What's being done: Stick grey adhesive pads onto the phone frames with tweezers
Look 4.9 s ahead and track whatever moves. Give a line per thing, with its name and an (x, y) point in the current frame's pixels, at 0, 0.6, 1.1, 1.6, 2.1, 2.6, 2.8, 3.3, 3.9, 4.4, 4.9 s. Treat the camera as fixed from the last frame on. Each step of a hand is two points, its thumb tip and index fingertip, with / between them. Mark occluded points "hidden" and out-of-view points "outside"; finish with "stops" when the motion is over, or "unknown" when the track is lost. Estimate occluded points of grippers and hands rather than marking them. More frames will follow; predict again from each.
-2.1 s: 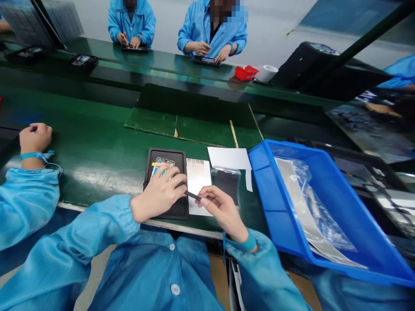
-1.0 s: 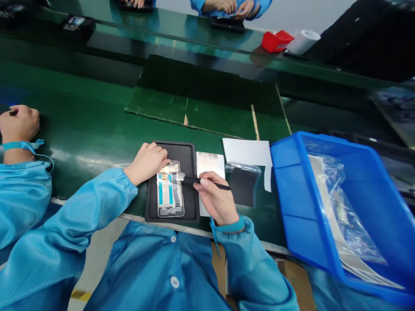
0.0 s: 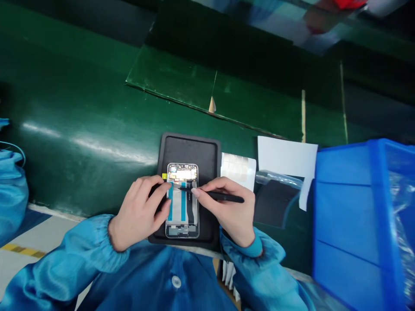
black tweezers: (213, 194) (214, 193) (215, 192) (214, 192) (214, 192) (215, 191) (214, 192) (214, 192) (213, 192) (250, 213) (330, 271)
left hand: (166, 199)/(169, 186) (165, 199)/(170, 185) (166, 199)/(171, 185) (165, 200)/(171, 185) (166, 199)/(171, 186) (166, 199)/(170, 185) (166, 199)/(171, 185) (166, 199)/(170, 185) (166, 200)/(177, 184) (164, 203)/(177, 190) (254, 202)/(252, 190)
right hand: (193, 189)/(202, 191) (194, 187)/(203, 189) (194, 186)/(204, 189) (193, 185)/(203, 189) (193, 185)/(202, 188) (194, 186)/(203, 188) (194, 186)/(202, 188) (194, 186)/(203, 188) (193, 186)/(202, 189) (233, 206)/(240, 205) (312, 261)/(314, 254)

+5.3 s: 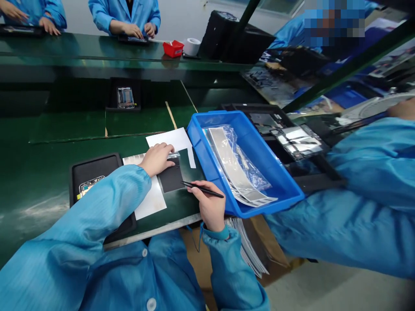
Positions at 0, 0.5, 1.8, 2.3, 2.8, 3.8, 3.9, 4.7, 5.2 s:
black tweezers: (204, 189) (197, 169) (190, 162) (113, 175) (108, 178) (108, 179) (108, 179) (115, 178) (143, 202)
black tray with phone frame: (99, 188) (99, 188) (99, 188) (99, 188) (99, 188) (99, 188) (99, 188) (99, 188) (102, 199)
left hand: (173, 163)/(172, 153) (175, 160)/(175, 161) (162, 158)/(159, 151) (80, 199)/(84, 193) (81, 200)/(88, 192) (84, 202)/(92, 191) (84, 202)/(93, 191) (85, 204)/(96, 192) (77, 207)/(74, 211)
right hand: (192, 188)/(196, 185) (188, 167)/(193, 165) (178, 159)/(184, 158) (95, 182)/(105, 181) (94, 183)/(102, 182) (94, 183)/(103, 182) (94, 184)/(102, 182) (101, 181)/(107, 178) (132, 205)/(137, 200)

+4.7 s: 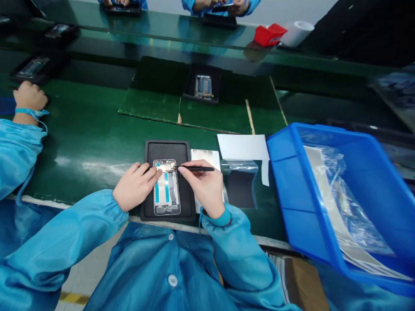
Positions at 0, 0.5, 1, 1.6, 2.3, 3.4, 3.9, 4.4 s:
black tweezers: (194, 168) (213, 202) (215, 200) (214, 200) (239, 206) (242, 208) stops
black tray with phone frame: (167, 181) (167, 181) (101, 157) (104, 167) hidden hidden hidden hidden
black tray with phone frame: (203, 85) (203, 85) (203, 85) (207, 81) (171, 94) (163, 174) stops
left hand: (153, 181)/(163, 173) (143, 180)/(138, 182) (90, 137)/(91, 134) (197, 100)/(190, 95) (143, 87)/(144, 83) (210, 202)/(219, 190) stops
right hand: (180, 167)/(184, 165) (200, 201)/(204, 198) (207, 198)/(205, 195) (204, 198)/(204, 196) (231, 201)/(226, 195) (228, 204)/(227, 200) (229, 204)/(227, 201) (232, 206)/(230, 203)

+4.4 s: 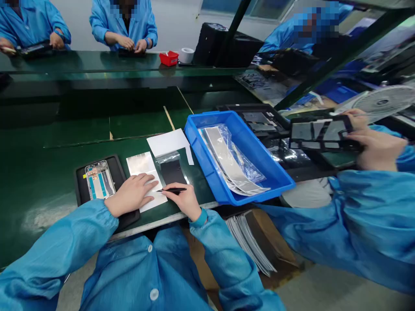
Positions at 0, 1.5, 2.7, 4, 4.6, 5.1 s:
black tweezers: (172, 190) (157, 192) (114, 177) stops
small grey adhesive pad: hidden (134, 198) (95, 188) (95, 185) hidden hidden
left hand: (153, 196)/(158, 183) (132, 198)/(133, 199) (103, 213)/(104, 207) (94, 200)/(92, 188) (96, 200)/(96, 185) (95, 200)/(100, 186)
right hand: (163, 191)/(163, 190) (144, 196)/(147, 192) (100, 180)/(108, 179) (99, 180)/(105, 179) (100, 181)/(105, 179) (100, 177)/(106, 176)

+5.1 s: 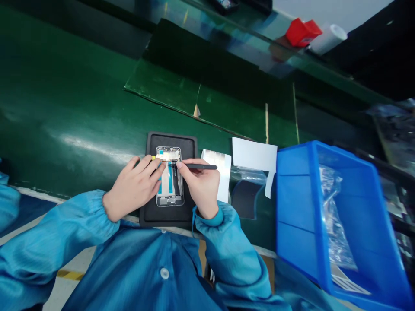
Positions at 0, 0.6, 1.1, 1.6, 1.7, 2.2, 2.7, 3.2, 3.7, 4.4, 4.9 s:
black tweezers: (195, 166) (209, 194) (247, 227) (288, 241) (294, 238) (310, 228) (300, 218) (297, 217) (310, 215) (190, 156) (189, 153)
left hand: (159, 181)/(166, 166) (157, 183)/(164, 170) (161, 185)/(163, 167) (195, 184)/(194, 169) (218, 188)/(217, 174) (244, 186)/(249, 178) (257, 188)/(250, 186) (253, 189)/(248, 186) (248, 185)/(243, 178) (156, 168)/(162, 159) (156, 167)/(163, 159)
right hand: (179, 162)/(182, 162) (194, 189)/(196, 187) (229, 219)/(231, 216) (272, 230)/(271, 225) (278, 227)/(276, 221) (296, 217)/(293, 211) (285, 209)/(289, 205) (281, 207)/(287, 205) (289, 200)/(293, 199) (173, 156)/(175, 156) (173, 154)/(174, 154)

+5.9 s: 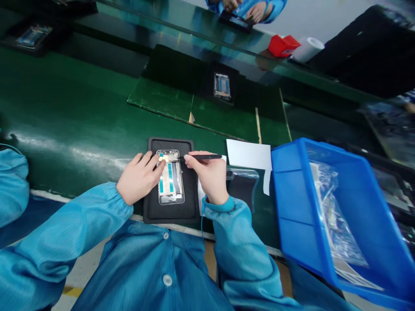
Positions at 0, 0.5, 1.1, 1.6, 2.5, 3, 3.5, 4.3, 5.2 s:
black tweezers: (201, 157) (223, 177) (224, 180) (214, 184) (221, 184) (284, 215) (256, 218) (252, 224) (277, 232)
black tray with phone frame: (171, 181) (171, 181) (173, 183) (101, 156) hidden hidden hidden hidden hidden
black tray with phone frame: (222, 85) (222, 85) (222, 85) (222, 85) (195, 90) (186, 126) (174, 173) stops
left hand: (160, 173)/(168, 164) (150, 166)/(141, 171) (154, 175)/(158, 166) (100, 122)/(101, 113) (188, 86)/(183, 84) unknown
right hand: (185, 156)/(188, 155) (211, 176)/(211, 172) (212, 178)/(210, 176) (207, 183)/(206, 180) (211, 181)/(210, 178) (264, 208)/(264, 205) (240, 213)/(239, 210) (236, 218)/(236, 215) (248, 221)/(255, 219)

